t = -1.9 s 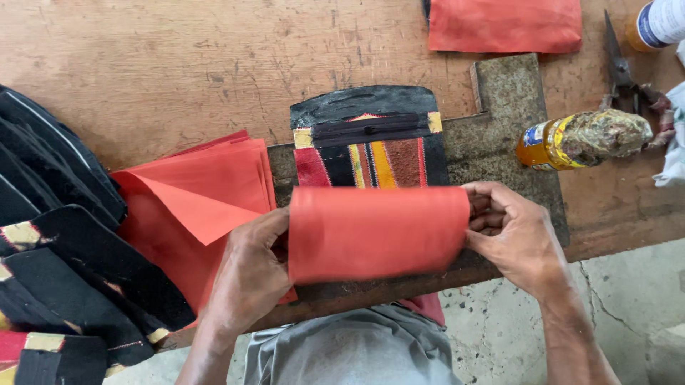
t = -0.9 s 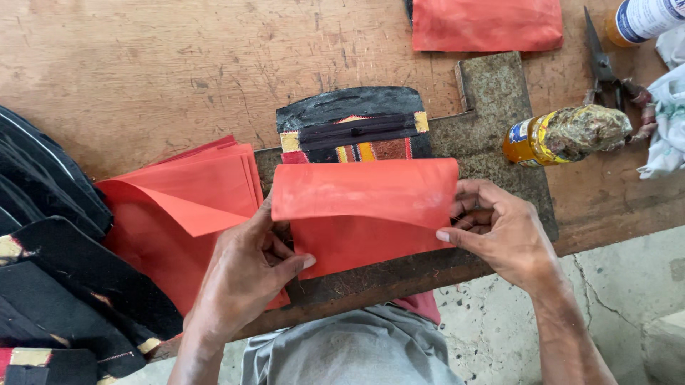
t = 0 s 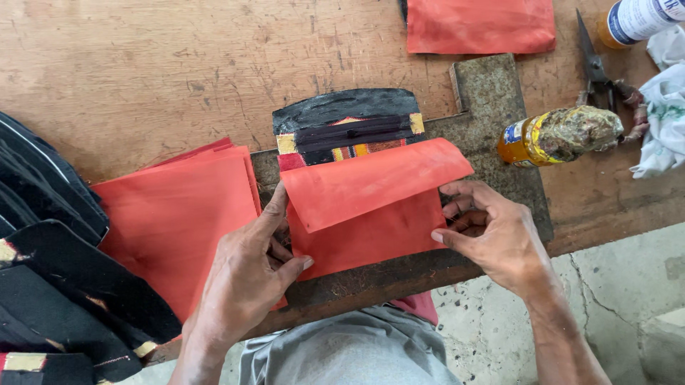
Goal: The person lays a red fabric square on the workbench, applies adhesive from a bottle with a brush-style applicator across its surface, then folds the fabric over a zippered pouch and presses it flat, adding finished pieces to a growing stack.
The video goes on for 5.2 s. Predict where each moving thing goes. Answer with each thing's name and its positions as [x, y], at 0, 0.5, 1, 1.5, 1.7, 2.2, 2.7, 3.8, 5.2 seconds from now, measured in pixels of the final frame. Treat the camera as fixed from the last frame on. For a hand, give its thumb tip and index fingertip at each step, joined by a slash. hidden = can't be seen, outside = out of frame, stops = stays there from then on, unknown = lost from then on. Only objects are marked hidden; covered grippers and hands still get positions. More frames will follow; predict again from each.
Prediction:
red fabric square: [368, 205] [367, 198] [367, 188] [367, 181] [365, 180] [360, 176] [376, 200] [393, 251] [374, 229]
black striped zippered pouch: [351, 139] [351, 139] [351, 139] [351, 139] [351, 139] [341, 152] [333, 162] [345, 194] hidden
left hand: [302, 267]/[284, 173] [308, 265]/[291, 183] [309, 267]/[303, 179] [311, 265]/[304, 176] [295, 248]/[280, 181] [373, 306]/[376, 267] [374, 302]/[380, 254] [330, 256]/[322, 191] [334, 136]/[331, 101]
right hand: [438, 236]/[446, 196] [435, 238]/[444, 188] [433, 237]/[441, 190] [385, 291]/[373, 249] [390, 295]/[388, 253] [398, 284]/[388, 259] [410, 273]/[408, 261] [428, 208]/[456, 152] [394, 140]/[393, 125]

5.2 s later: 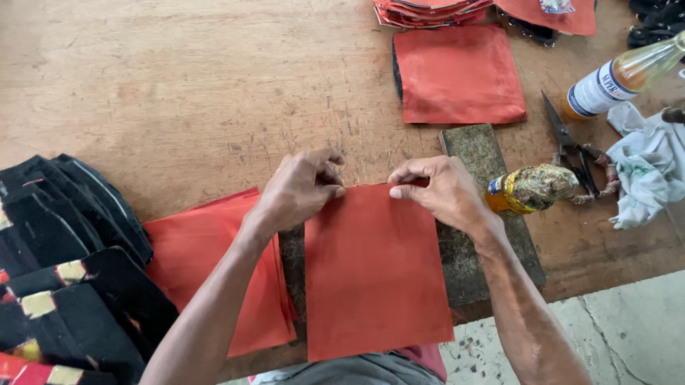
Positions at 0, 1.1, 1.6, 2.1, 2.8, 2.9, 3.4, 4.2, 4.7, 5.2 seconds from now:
left hand: [343, 189]/[341, 162] [354, 204]/[347, 181] [353, 202]/[349, 170] [349, 204]/[350, 167] [348, 199]/[349, 166] [348, 197]/[348, 166] [346, 197]/[348, 165] [347, 193]/[348, 164] [347, 194]/[346, 163] [346, 196]/[359, 177]

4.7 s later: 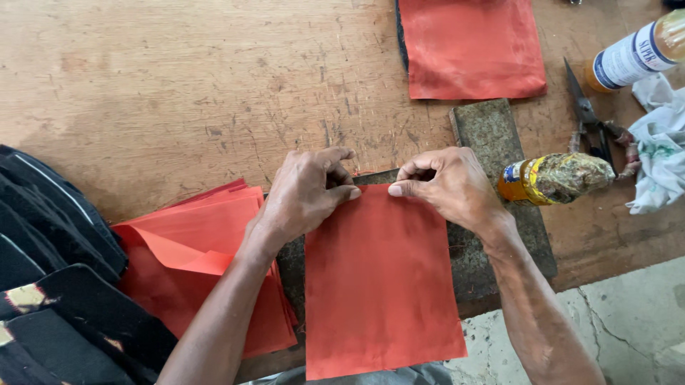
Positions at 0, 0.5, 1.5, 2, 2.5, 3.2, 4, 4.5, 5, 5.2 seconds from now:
red fabric square: [381, 278] [381, 277] [386, 291] [386, 290] [392, 285] [387, 285] [394, 285] [404, 277] stops
left hand: [353, 191]/[351, 153] [352, 194]/[366, 172] [364, 270]/[389, 214] [385, 357]/[424, 324] [395, 353]/[407, 323] [396, 353]/[404, 323] [432, 275]/[431, 220] [436, 262]/[447, 208] [435, 257]/[446, 210] [433, 268]/[440, 217]
right hand: [392, 189]/[402, 182] [390, 189]/[401, 183] [456, 188]/[451, 174] [440, 208]/[453, 193] [439, 200]/[449, 182] [441, 199]/[447, 182] [446, 198]/[454, 184] [476, 178]/[475, 168] [480, 230]/[480, 229] [469, 239]/[472, 230]

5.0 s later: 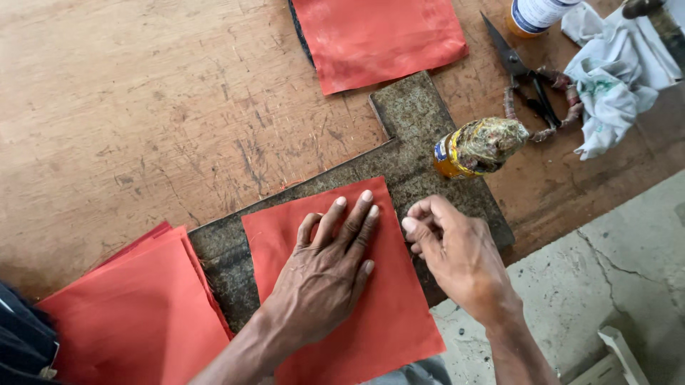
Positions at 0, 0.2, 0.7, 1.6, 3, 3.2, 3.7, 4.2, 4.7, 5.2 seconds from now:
red fabric square: [338, 289] [334, 294] [334, 299] [330, 304] [301, 347] [299, 338] [315, 317] [314, 309] [318, 285] [318, 285]
black striped zippered pouch: hidden hidden hidden hidden hidden hidden hidden [325, 210] [329, 201] [333, 193]
left hand: [368, 264]/[370, 211] [365, 277]/[362, 220] [367, 284]/[359, 226] [360, 283]/[355, 232] outside/[397, 333] outside/[388, 362] outside/[336, 361] [352, 370]/[371, 314] [342, 361]/[349, 335] [383, 344]/[374, 282]
right hand: [414, 222]/[418, 219] [401, 235]/[405, 224] [427, 243]/[431, 223] [373, 190]/[382, 188] [395, 249]/[391, 236] [337, 250]/[336, 232] [333, 219]/[333, 200] [353, 214]/[357, 205] [354, 201]/[356, 176] [357, 194]/[360, 174]

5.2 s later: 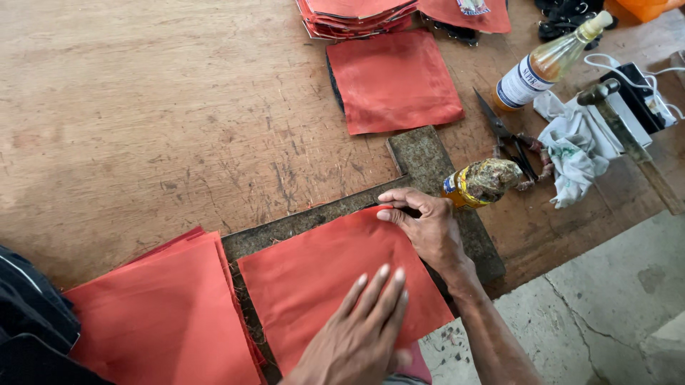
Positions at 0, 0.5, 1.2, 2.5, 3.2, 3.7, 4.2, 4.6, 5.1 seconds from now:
left hand: [401, 351]/[395, 292] [410, 326]/[402, 255] [332, 379]/[341, 370] [332, 383]/[341, 365] [329, 384]/[337, 366] [387, 359]/[376, 308] [398, 298]/[381, 241] [399, 297]/[384, 234] [397, 293]/[384, 232]
right hand: [381, 215]/[384, 199] [388, 212]/[388, 201] [382, 221]/[382, 202] [380, 215]/[385, 195] [381, 212]/[386, 195] [380, 213]/[386, 196] [382, 213]/[387, 195] [382, 212]/[388, 195] [381, 209]/[391, 174]

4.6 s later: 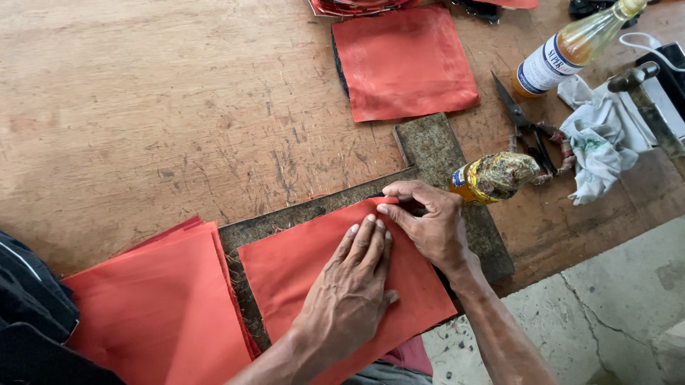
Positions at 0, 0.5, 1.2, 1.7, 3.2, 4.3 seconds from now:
red fabric square: [345, 287] [345, 281] [339, 287] [339, 287] [315, 257] [338, 295]
left hand: [396, 296]/[384, 231] [394, 292]/[384, 229] [396, 238]/[397, 188] [394, 350]/[402, 308] [378, 364]/[387, 319] outside/[378, 364]
right hand: [382, 207]/[390, 189] [382, 204]/[394, 167] [407, 275]/[403, 233] [392, 252]/[387, 208] [392, 292]/[407, 238] [424, 272]/[430, 256]

